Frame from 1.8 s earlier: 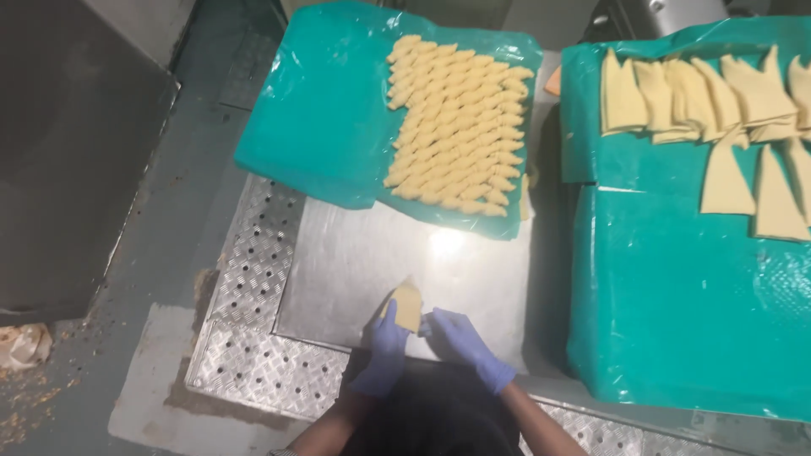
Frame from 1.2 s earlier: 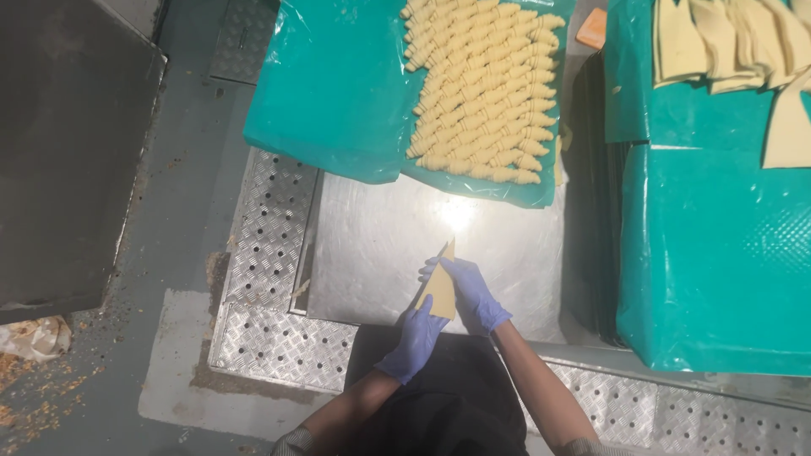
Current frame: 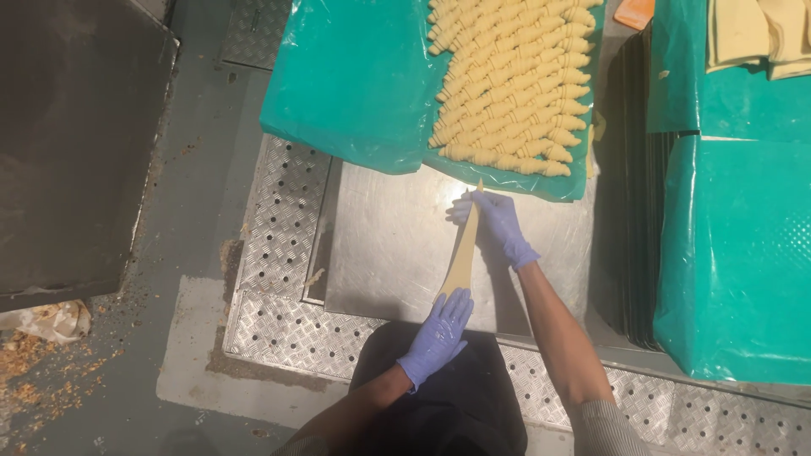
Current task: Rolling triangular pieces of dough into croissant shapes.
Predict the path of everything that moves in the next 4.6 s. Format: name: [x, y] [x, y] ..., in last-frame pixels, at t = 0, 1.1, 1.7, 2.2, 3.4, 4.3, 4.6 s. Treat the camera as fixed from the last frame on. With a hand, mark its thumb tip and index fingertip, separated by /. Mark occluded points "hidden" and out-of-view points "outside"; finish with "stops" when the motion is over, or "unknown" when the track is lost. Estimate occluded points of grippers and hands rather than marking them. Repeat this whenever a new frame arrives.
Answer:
triangular croissant dough piece: [461, 260] [461, 271] [467, 272] [471, 272] [470, 278] stops
left hand: [466, 342]/[469, 298] [457, 336]/[456, 302] [431, 303]/[442, 299] [458, 300]/[458, 293] [450, 318]/[456, 300] [459, 318]/[451, 313] [459, 310]/[455, 306]
right hand: [472, 194]/[460, 201] [476, 242]/[478, 232] [480, 314]/[480, 307] [478, 303]/[477, 296] [474, 319]/[480, 307] [466, 317]/[475, 309] [466, 310]/[475, 297]

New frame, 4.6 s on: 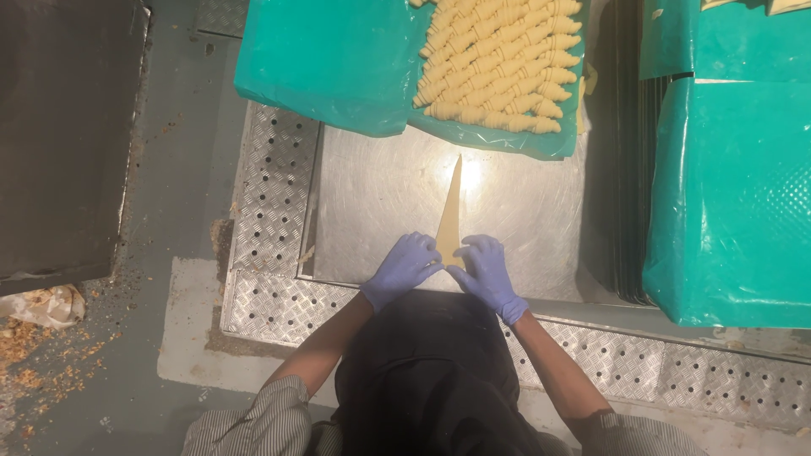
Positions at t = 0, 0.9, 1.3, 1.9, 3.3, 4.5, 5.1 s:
triangular croissant dough piece: [449, 234] [448, 231] [447, 230] [446, 228] [448, 229] [458, 223] [490, 227]
left hand: [442, 269]/[438, 265] [432, 265]/[443, 258] [436, 265]/[444, 257] [435, 262]/[442, 254] [444, 252]/[445, 238] [456, 247]/[456, 224] [485, 241]/[497, 222]
right hand: [449, 270]/[458, 255] [450, 269]/[451, 261] [450, 268]/[450, 257] [450, 265]/[450, 255] [450, 253]/[450, 239] [466, 234]/[459, 197] [497, 240]/[491, 191]

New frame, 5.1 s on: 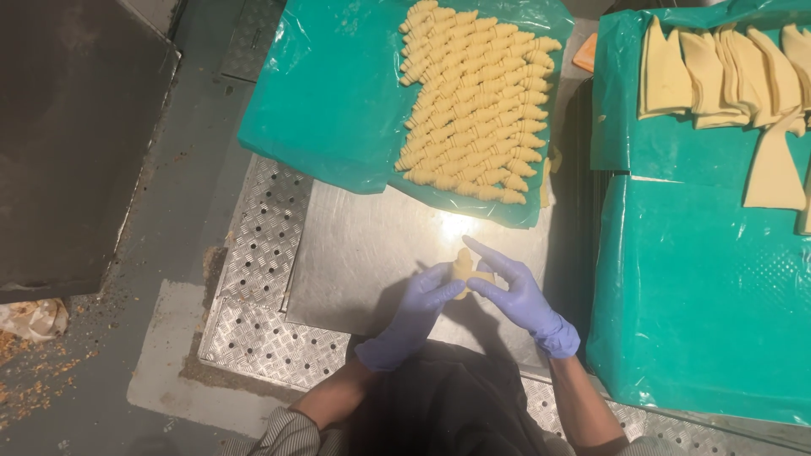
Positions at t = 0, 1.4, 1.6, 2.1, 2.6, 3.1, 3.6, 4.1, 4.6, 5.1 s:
triangular croissant dough piece: [464, 271] [478, 277] [474, 274] [480, 272] [472, 270] [479, 261] [436, 171] [406, 82] stops
triangular croissant dough piece: [806, 215] [806, 215] [806, 215] [806, 215] [806, 215] [806, 215] [806, 215] [806, 215] [806, 215] [805, 158]
left hand: [459, 282]/[473, 266] [470, 284]/[484, 264] [473, 285]/[486, 268] [473, 284]/[482, 262] [474, 284]/[481, 263] [471, 273]/[479, 258] [438, 176]/[433, 171] [409, 96]/[407, 76] [391, 125]/[387, 112] [460, 292]/[460, 287]
right hand: [471, 283]/[469, 238] [489, 282]/[490, 241] [486, 283]/[486, 241] [488, 281]/[491, 240] [484, 279]/[487, 240] [491, 259]/[493, 227] [505, 223]/[521, 195] [507, 226]/[522, 201] [585, 282]/[606, 284] [790, 183]/[806, 149]

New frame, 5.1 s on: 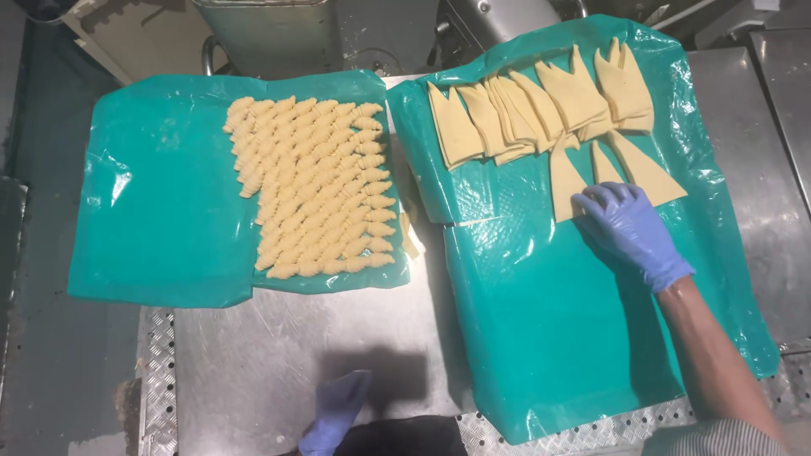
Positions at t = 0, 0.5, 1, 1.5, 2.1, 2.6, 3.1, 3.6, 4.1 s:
triangular croissant dough piece: [608, 177] [608, 174] [581, 166] [469, 215] [343, 382] [343, 386] [344, 376] [349, 355] [350, 351]
left hand: [366, 376]/[366, 370] [363, 371]/[362, 365] [368, 374]/[368, 367] [377, 386]/[373, 343] [311, 404]/[324, 385] [330, 436]/[341, 428] [354, 439]/[342, 398] stops
right hand: [580, 222]/[581, 195] [584, 225]/[583, 205] [601, 162]/[602, 163] [470, 276]/[461, 266] [336, 371]/[315, 383] [319, 369]/[313, 373] [318, 363]/[314, 366] [314, 308]/[309, 312] [320, 284]/[315, 290]

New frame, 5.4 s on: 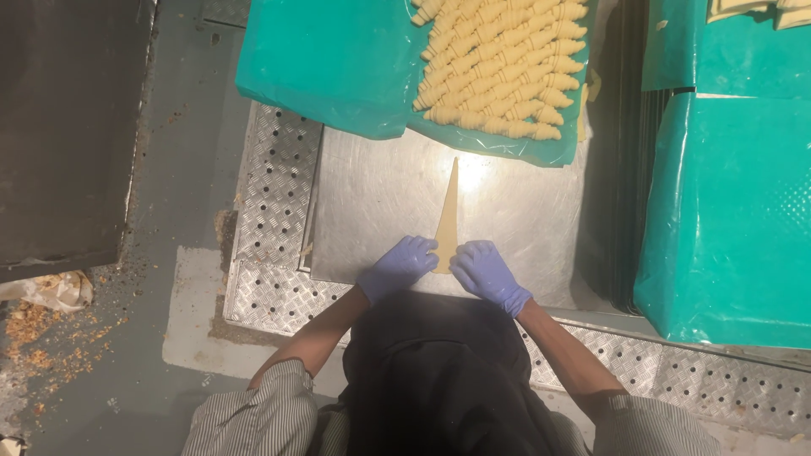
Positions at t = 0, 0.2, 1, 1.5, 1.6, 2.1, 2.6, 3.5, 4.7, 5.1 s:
left hand: [429, 264]/[428, 260] [437, 265]/[442, 247] [434, 280]/[430, 264] [439, 266]/[437, 253] [438, 263]/[438, 246] [431, 268]/[434, 263] [434, 265]/[438, 259] [437, 259]/[441, 249] [441, 248]/[442, 232] [446, 243]/[450, 217]
right hand: [454, 270]/[454, 263] [452, 265]/[451, 254] [445, 278]/[454, 264] [445, 266]/[454, 259] [445, 264]/[452, 254] [447, 268]/[447, 260] [447, 269]/[447, 259] [447, 263]/[447, 252] [446, 248]/[446, 233] [450, 240]/[451, 224]

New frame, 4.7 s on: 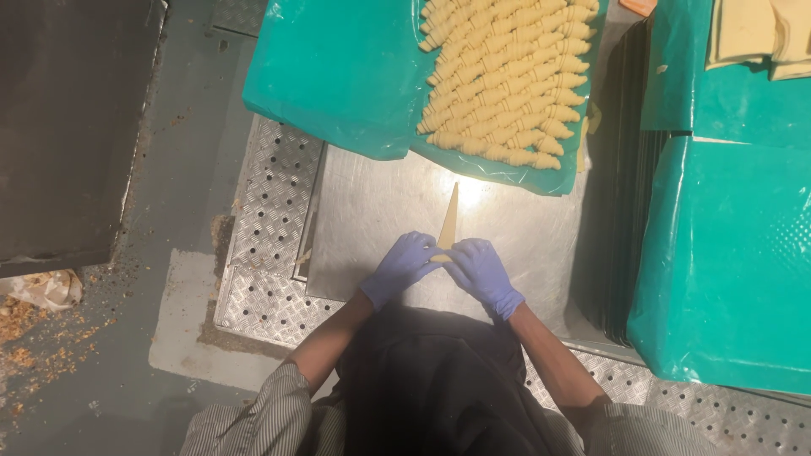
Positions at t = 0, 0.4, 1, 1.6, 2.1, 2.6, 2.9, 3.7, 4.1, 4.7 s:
triangular croissant dough piece: [446, 243] [448, 242] [457, 233] [478, 244] [481, 248] [487, 253] [486, 252] [482, 249] [482, 249] [488, 240]
left hand: [440, 267]/[443, 252] [446, 263]/[451, 237] [449, 233]/[459, 226] [467, 252]/[483, 239] [477, 258]/[488, 244] [478, 260]/[493, 243] [477, 259]/[492, 241] [479, 258]/[490, 238] [478, 259]/[489, 237] [479, 250]/[497, 232]
right hand: [445, 267]/[446, 253] [449, 260]/[451, 244] [463, 243]/[472, 195] [485, 254]/[485, 210] [488, 259]/[490, 211] [498, 258]/[501, 212] [497, 259]/[501, 213] [496, 255]/[502, 210] [496, 255]/[501, 211] [501, 237]/[515, 194]

